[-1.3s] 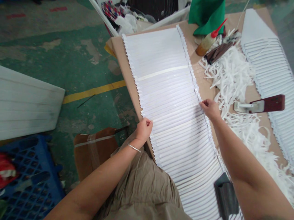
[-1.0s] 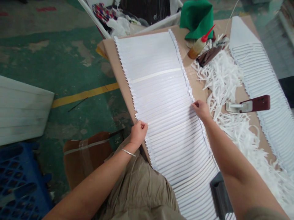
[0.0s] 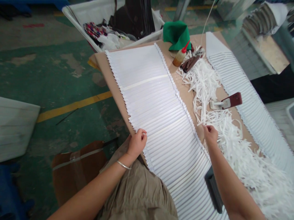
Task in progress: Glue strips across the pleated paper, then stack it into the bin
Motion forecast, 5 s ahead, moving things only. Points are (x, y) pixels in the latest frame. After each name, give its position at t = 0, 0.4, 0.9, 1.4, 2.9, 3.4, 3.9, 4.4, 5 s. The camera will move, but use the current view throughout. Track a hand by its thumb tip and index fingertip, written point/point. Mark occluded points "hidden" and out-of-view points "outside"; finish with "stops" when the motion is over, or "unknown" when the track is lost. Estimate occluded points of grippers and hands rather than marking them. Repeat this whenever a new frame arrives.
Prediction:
thin white strip: (203, 117) (177, 151) (162, 124) (161, 114) (157, 115) hidden hidden hidden hidden
thin white strip: hidden hidden hidden hidden (198, 102) (172, 146) (156, 146) (154, 121) (157, 111)
left hand: (145, 135)/(147, 134) (173, 154)/(176, 157) (138, 133)/(138, 136) (137, 125)/(137, 128) (135, 127)/(134, 126) (170, 149)/(175, 149) (147, 151)/(145, 154) (135, 130)/(135, 132) (135, 123)/(136, 125)
right hand: (205, 126)/(205, 129) (183, 154)/(181, 154) (184, 116)/(188, 119) (181, 105)/(183, 105) (196, 106)/(198, 108) (171, 151)/(173, 156) (168, 141)/(170, 146) (175, 114)/(177, 116) (178, 101)/(180, 103)

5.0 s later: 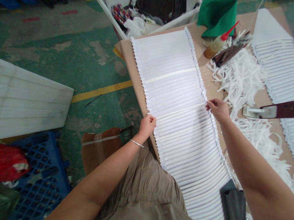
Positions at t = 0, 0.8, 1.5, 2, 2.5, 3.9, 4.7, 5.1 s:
thin white strip: hidden hidden hidden (227, 110) (187, 145) (178, 106) stops
left hand: (155, 120)/(155, 122) (156, 118)/(155, 121) (156, 118)/(155, 121) (154, 126)/(153, 124) unknown
right hand: (207, 102)/(207, 104) (203, 99)/(205, 101) (204, 100)/(205, 100) (228, 117)/(226, 118) (186, 151)/(185, 154) (204, 98)/(205, 100) (201, 96)/(202, 98) (200, 96)/(201, 98)

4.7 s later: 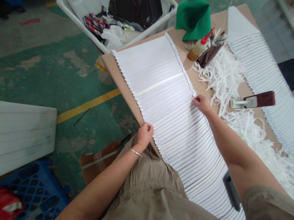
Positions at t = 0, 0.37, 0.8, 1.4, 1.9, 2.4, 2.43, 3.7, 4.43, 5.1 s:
thin white strip: hidden hidden hidden (217, 96) (220, 111) (186, 141) (183, 139) (173, 108) stops
left hand: (152, 127)/(152, 130) (152, 127)/(152, 130) (152, 127)/(152, 130) (150, 127)/(149, 128) (158, 136)/(160, 134) (171, 144)/(170, 148) (167, 142)/(166, 146) (152, 122)/(151, 126) (151, 122)/(151, 126) (152, 125)/(150, 127)
right hand: (193, 100)/(194, 101) (192, 100)/(193, 101) (192, 101)/(193, 101) (210, 102)/(210, 102) (220, 119)/(218, 120) (199, 139)/(203, 143) (200, 136)/(205, 140) (193, 96)/(194, 98) (191, 97)/(192, 97) (208, 93)/(213, 93)

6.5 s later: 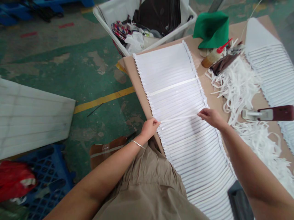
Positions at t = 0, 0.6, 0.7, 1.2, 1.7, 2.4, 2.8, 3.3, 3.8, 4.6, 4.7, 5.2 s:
thin white strip: (179, 119) (181, 108) (181, 108) (180, 108) (179, 107) (179, 107) (179, 110) hidden hidden hidden hidden hidden
thin white strip: hidden hidden hidden hidden hidden hidden (227, 102) (199, 132) (180, 139) (183, 134) (183, 126) (182, 106)
left hand: (159, 123)/(158, 126) (158, 119)/(158, 122) (158, 119)/(158, 122) (158, 118)/(158, 121) (159, 118)/(158, 121) (159, 118)/(158, 121) (155, 121)/(154, 121) (181, 133)/(187, 132) (174, 138)/(176, 136) (171, 134)/(167, 139) (162, 127)/(159, 132) (159, 115)/(158, 118)
right hand: (198, 114)/(200, 117) (202, 98)/(204, 101) (202, 98)/(204, 100) (202, 98)/(203, 99) (200, 98)/(201, 99) (201, 99)/(201, 99) (224, 109)/(225, 109) (197, 133)/(196, 134) (186, 144)/(188, 146) (197, 137)/(198, 140) (205, 129)/(205, 132) (204, 99)/(206, 101)

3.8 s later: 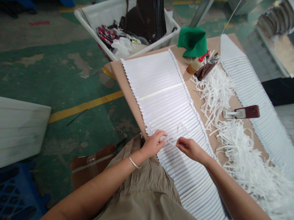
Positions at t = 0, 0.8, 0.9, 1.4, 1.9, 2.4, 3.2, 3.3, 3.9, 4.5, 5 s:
thin white strip: (171, 142) (174, 137) (173, 129) (172, 109) (170, 108) (169, 106) (169, 107) (170, 107) (168, 115) hidden hidden
thin white strip: hidden hidden hidden (159, 134) (159, 134) (159, 134) (159, 134) (159, 134) (161, 136) (166, 121) (169, 108)
left hand: (165, 141)/(168, 140) (162, 138)/(159, 143) (154, 132)/(151, 136) (150, 119)/(149, 123) (150, 118)/(149, 121) (150, 118)/(149, 121) (149, 118)/(149, 120) (149, 118)/(148, 120) (160, 140)/(160, 141) (149, 127)/(149, 129) (148, 116)/(148, 118)
right hand: (177, 146)/(179, 148) (187, 138)/(188, 141) (193, 130)/(194, 133) (191, 102)/(193, 104) (190, 98)/(191, 99) (188, 97)/(189, 98) (187, 98)/(189, 98) (189, 99)/(190, 99) (163, 142)/(161, 138) (184, 116)/(186, 119) (188, 98)/(189, 101)

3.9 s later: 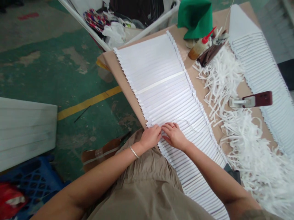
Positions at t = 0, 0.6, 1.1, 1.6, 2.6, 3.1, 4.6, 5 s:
thin white strip: (162, 130) (166, 114) (169, 100) (169, 97) stops
left hand: (160, 134)/(160, 135) (148, 122)/(148, 124) (147, 110)/(147, 112) (146, 108)/(146, 111) (147, 108)/(147, 111) (149, 108)/(147, 111) (146, 109)/(146, 111) (145, 109)/(145, 112)
right hand: (164, 136)/(162, 132) (185, 109)/(188, 112) (190, 88)/(191, 91) (189, 86)/(191, 88) (187, 85)/(188, 86) (187, 86)/(188, 87) (187, 86)/(188, 87) (191, 86)/(191, 85)

